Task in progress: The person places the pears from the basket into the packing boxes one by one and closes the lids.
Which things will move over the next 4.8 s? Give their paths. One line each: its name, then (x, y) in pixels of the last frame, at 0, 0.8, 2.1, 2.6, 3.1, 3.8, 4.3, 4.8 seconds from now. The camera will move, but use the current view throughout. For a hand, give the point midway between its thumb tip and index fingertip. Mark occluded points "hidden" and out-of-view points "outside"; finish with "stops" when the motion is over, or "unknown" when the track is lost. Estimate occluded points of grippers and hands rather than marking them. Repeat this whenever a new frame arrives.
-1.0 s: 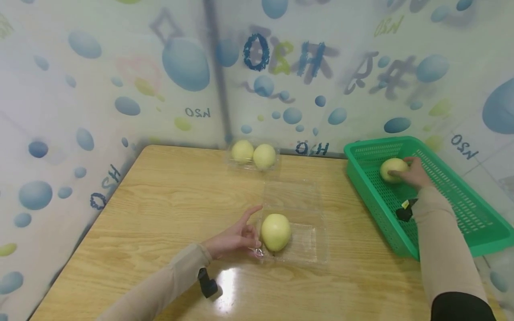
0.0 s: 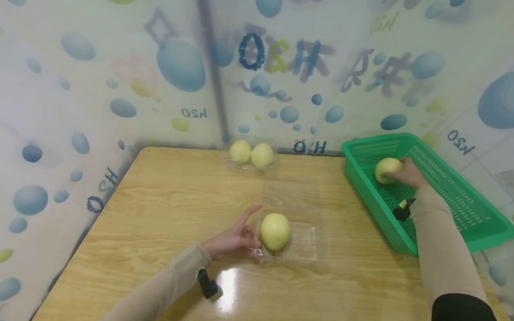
yellow pear: (389, 170) (392, 160) (380, 150) (371, 151) (361, 158) (354, 172) (343, 192) (325, 211)
right hand: (389, 165) (391, 155) (379, 144) (370, 146) (361, 153) (353, 169) (342, 188) (323, 207)

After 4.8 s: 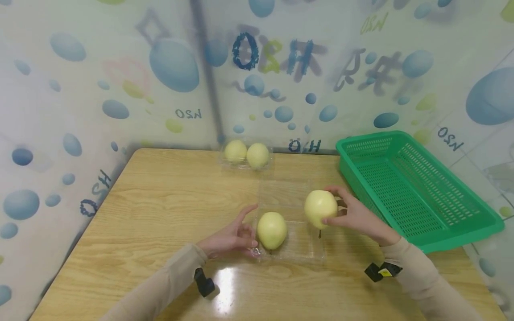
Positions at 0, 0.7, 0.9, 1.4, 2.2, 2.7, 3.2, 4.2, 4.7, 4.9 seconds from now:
yellow pear: (320, 209) (307, 223) (306, 226) (303, 232) (302, 233) (303, 229) (303, 229) (303, 229) (305, 231) (308, 232)
left hand: (252, 224) (252, 224) (253, 224) (252, 224) (252, 223) (252, 224) (250, 218) (250, 201) (254, 203) (256, 204)
right hand: (319, 204) (304, 219) (302, 223) (300, 230) (301, 228) (303, 219) (309, 211) (314, 195) (318, 190) (322, 190)

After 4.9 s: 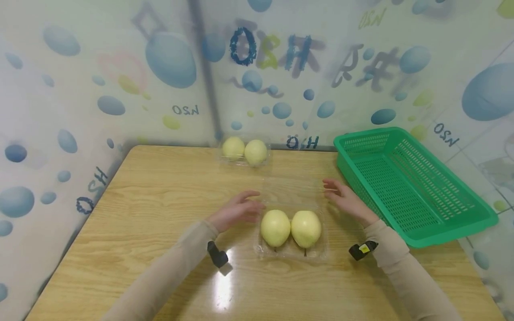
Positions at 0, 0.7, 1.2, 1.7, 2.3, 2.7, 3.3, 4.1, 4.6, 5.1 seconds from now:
clear plastic clamshell box: (292, 219) (296, 220) (296, 216) (295, 211) (288, 203) (288, 205) (288, 211) (288, 218) (287, 222) (287, 225)
left hand: (255, 201) (258, 200) (260, 199) (258, 196) (251, 192) (249, 192) (249, 191) (247, 194) (249, 200) (251, 209)
right hand: (320, 187) (325, 183) (328, 180) (327, 177) (323, 173) (325, 177) (326, 189) (330, 205) (328, 217) (323, 226)

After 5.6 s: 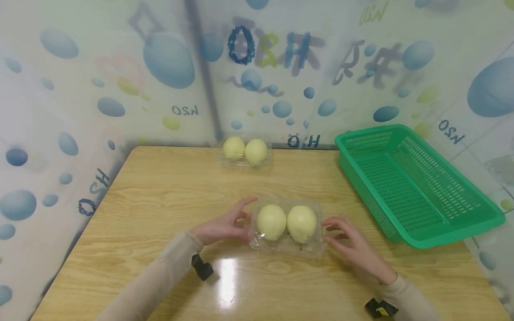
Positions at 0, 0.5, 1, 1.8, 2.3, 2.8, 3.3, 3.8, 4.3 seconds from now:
yellow pear: (302, 223) (301, 223) (299, 216) (297, 209) stops
clear plastic clamshell box: (287, 226) (287, 225) (285, 219) (284, 213) stops
yellow pear: (271, 222) (272, 222) (270, 215) (269, 209) stops
right hand: (320, 231) (317, 229) (314, 222) (312, 213) stops

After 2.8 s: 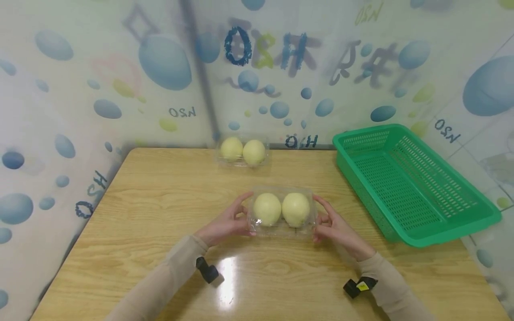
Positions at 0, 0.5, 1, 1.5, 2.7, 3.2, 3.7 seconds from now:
yellow pear: (296, 210) (295, 209) (295, 209) (295, 208) (290, 204) (274, 196) (262, 190)
clear plastic clamshell box: (282, 213) (282, 212) (282, 213) (282, 212) (276, 209) (261, 201) (248, 194)
yellow pear: (267, 210) (267, 209) (267, 209) (267, 210) (261, 204) (247, 196) (235, 190)
left hand: (248, 209) (247, 209) (247, 210) (247, 210) (243, 206) (228, 197) (215, 191)
right hand: (309, 212) (309, 212) (309, 212) (309, 212) (305, 210) (288, 203) (275, 199)

